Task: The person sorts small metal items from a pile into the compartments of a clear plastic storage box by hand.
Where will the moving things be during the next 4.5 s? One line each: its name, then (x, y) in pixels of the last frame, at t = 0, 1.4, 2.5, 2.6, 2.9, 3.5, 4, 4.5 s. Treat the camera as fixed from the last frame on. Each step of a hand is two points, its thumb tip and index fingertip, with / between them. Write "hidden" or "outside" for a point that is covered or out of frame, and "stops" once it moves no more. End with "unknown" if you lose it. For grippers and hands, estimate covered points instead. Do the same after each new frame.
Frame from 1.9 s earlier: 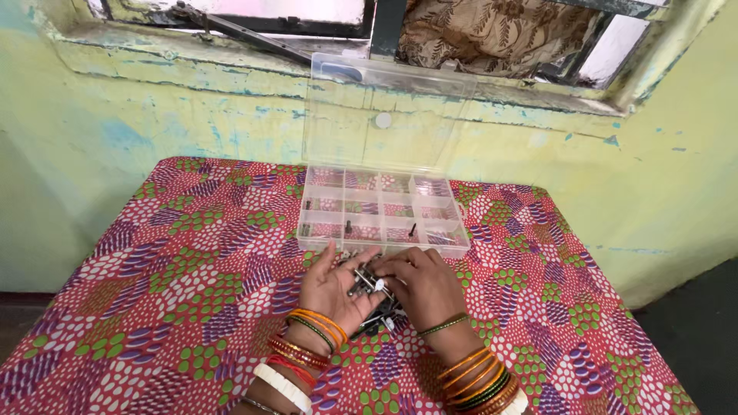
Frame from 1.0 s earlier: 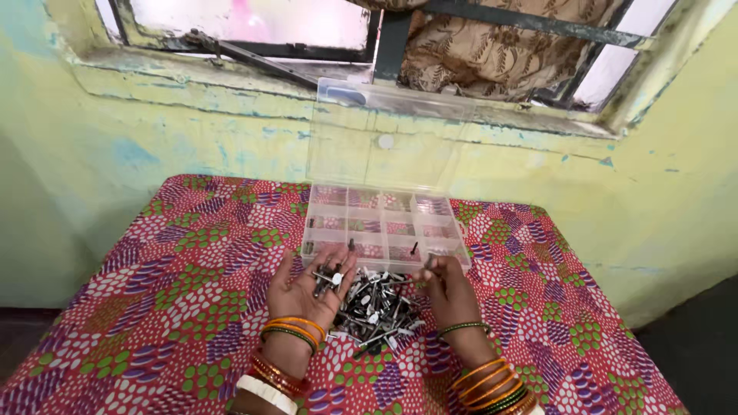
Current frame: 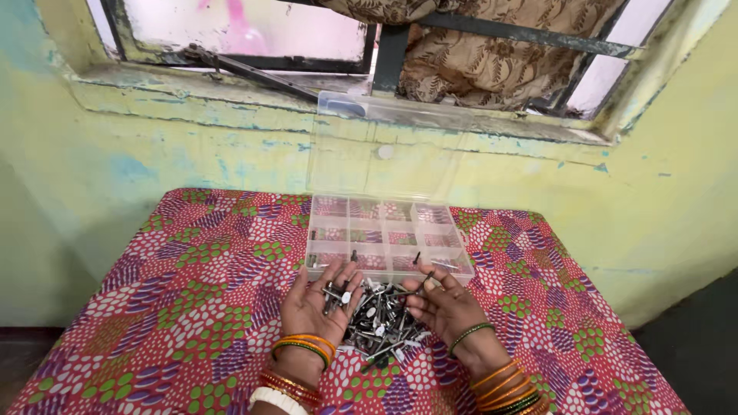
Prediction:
slim dark screw: (423, 282) (406, 270) (312, 225) (311, 228) stops
left hand: (299, 267)/(340, 262) (312, 263)/(354, 265) (310, 263)/(350, 263) (312, 264)/(350, 266) (311, 264)/(350, 266) (311, 267)/(350, 268) (305, 264)/(356, 262) (310, 265)/(362, 266)
right hand: (430, 283)/(419, 267) (412, 275)/(410, 263) (330, 226)/(321, 225) (335, 231)/(320, 229) (339, 240)/(317, 239) (350, 224)/(335, 218) (377, 298)/(374, 282) (357, 313)/(358, 298)

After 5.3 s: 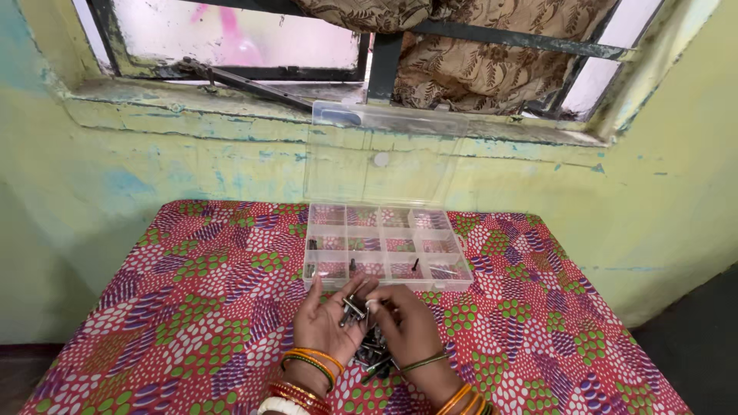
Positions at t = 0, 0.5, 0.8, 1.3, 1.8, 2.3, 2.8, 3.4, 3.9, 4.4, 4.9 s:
small white-headed fastener: (370, 303) (409, 236) hidden hidden hidden hidden (387, 244) stops
thin steel nails: hidden hidden hidden hidden hidden hidden hidden hidden (365, 316) (380, 292) (381, 290)
right hand: (374, 308)/(374, 299) (410, 238)/(413, 240) (390, 238)/(397, 235) (394, 237)/(395, 235) (393, 246)/(396, 238) (415, 238)/(409, 230) (384, 302)/(377, 293) (361, 326)/(369, 305) (367, 317)/(369, 310) (393, 290)/(395, 281) (389, 295)/(388, 283)

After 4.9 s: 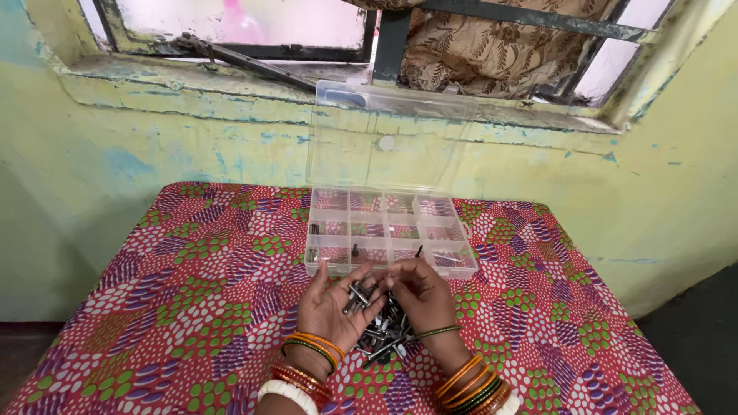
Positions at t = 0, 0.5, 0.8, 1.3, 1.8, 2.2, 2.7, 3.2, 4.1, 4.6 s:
thin steel nails: (384, 277) (381, 285) (388, 280) (386, 256) (365, 210) (350, 213) (351, 217) (355, 227) stops
right hand: (392, 282)/(392, 270) (387, 286)/(390, 267) (384, 290)/(379, 267) (396, 254)/(394, 245) (367, 207)/(367, 205) (356, 211)/(353, 199) (355, 214)/(354, 205) (372, 215)/(367, 210) (363, 223)/(358, 221) (358, 217)/(356, 217)

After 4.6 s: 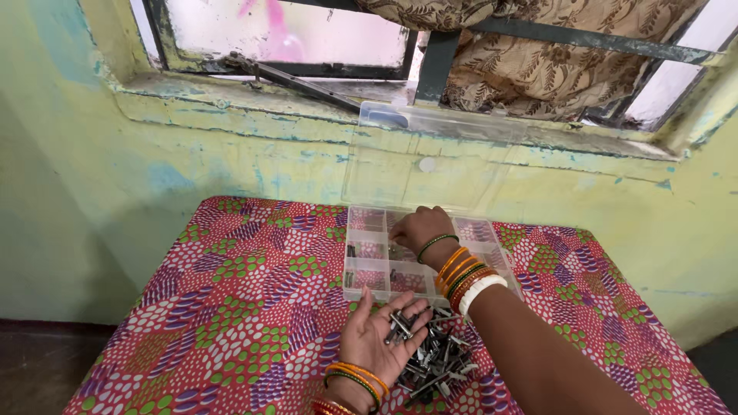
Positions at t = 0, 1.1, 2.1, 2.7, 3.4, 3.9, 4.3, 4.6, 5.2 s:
right hand: (399, 240)/(396, 240) (411, 249)/(408, 253) (450, 316)/(440, 305) (415, 255)/(414, 244) (394, 243)/(396, 242) (407, 245)/(401, 244) (400, 251)/(399, 253) (396, 248)/(407, 254) (406, 241)/(401, 242)

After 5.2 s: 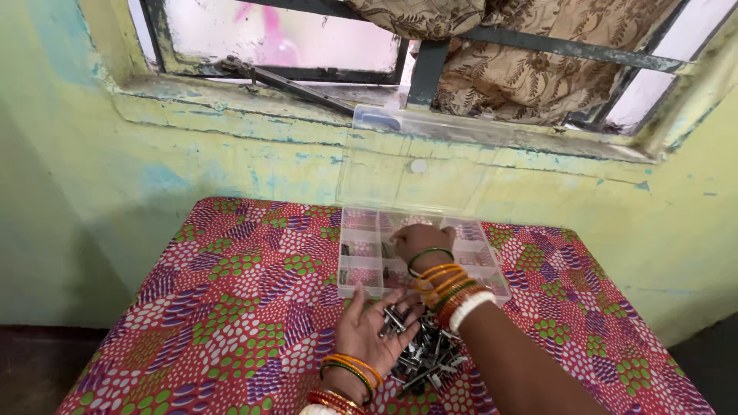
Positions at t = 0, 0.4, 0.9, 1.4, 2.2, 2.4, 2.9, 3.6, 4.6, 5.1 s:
handful of screws and nails: (392, 322) (393, 323) (399, 328) (400, 329) (391, 322) (390, 324) (391, 326) (396, 328) (394, 337) (381, 322)
short dark bolt: hidden hidden hidden (412, 323) (412, 270) (402, 270) (394, 277) stops
long silver screw: hidden hidden hidden (406, 328) (396, 320) (395, 322) (394, 322) (401, 326) (403, 344) (423, 327)
left hand: (356, 282)/(401, 293) (349, 287)/(404, 292) (350, 284)/(410, 301) (354, 284)/(416, 300) (344, 284)/(397, 302) (346, 285)/(401, 302) (347, 286)/(400, 301) (346, 289)/(407, 303) (354, 291)/(414, 309) (332, 287)/(389, 287)
right hand: (400, 241)/(395, 243) (437, 298)/(431, 287) (414, 333)/(406, 306) (417, 330)/(418, 315) (425, 275)/(419, 268) (409, 266)/(405, 261) (401, 267)/(403, 259) (435, 315)/(431, 304) (410, 352)/(414, 340) (428, 332)/(430, 321)

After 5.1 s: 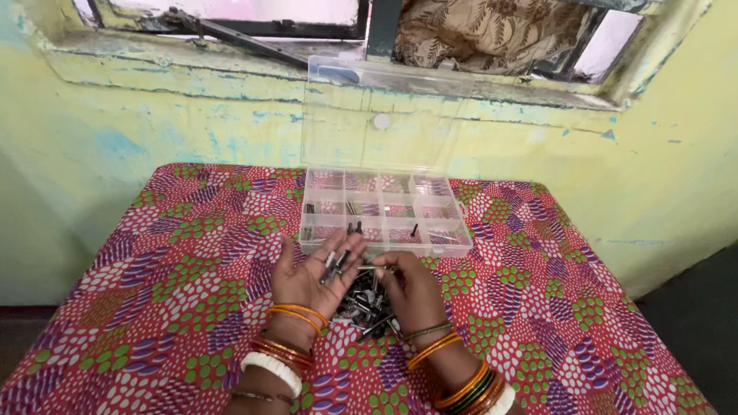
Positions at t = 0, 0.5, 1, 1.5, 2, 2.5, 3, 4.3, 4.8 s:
handful of screws and nails: (334, 266) (349, 274) stops
long silver screw: (371, 267) (331, 222) (308, 225) (305, 232) stops
thin black screw: hidden hidden hidden hidden (358, 272) (362, 273) (362, 271) (422, 223) (416, 231)
left hand: (282, 235)/(343, 234) (339, 261)/(356, 249) (341, 261)/(352, 253) (340, 260)/(353, 255) (314, 237)/(362, 244) stops
right hand: (379, 273)/(381, 263) (347, 212)/(344, 202) (315, 223)/(316, 222) (323, 221)/(325, 215) (375, 269)/(370, 258) (371, 276)/(366, 261) (375, 276)/(376, 267) (431, 220)/(431, 216) (423, 226)/(422, 221)

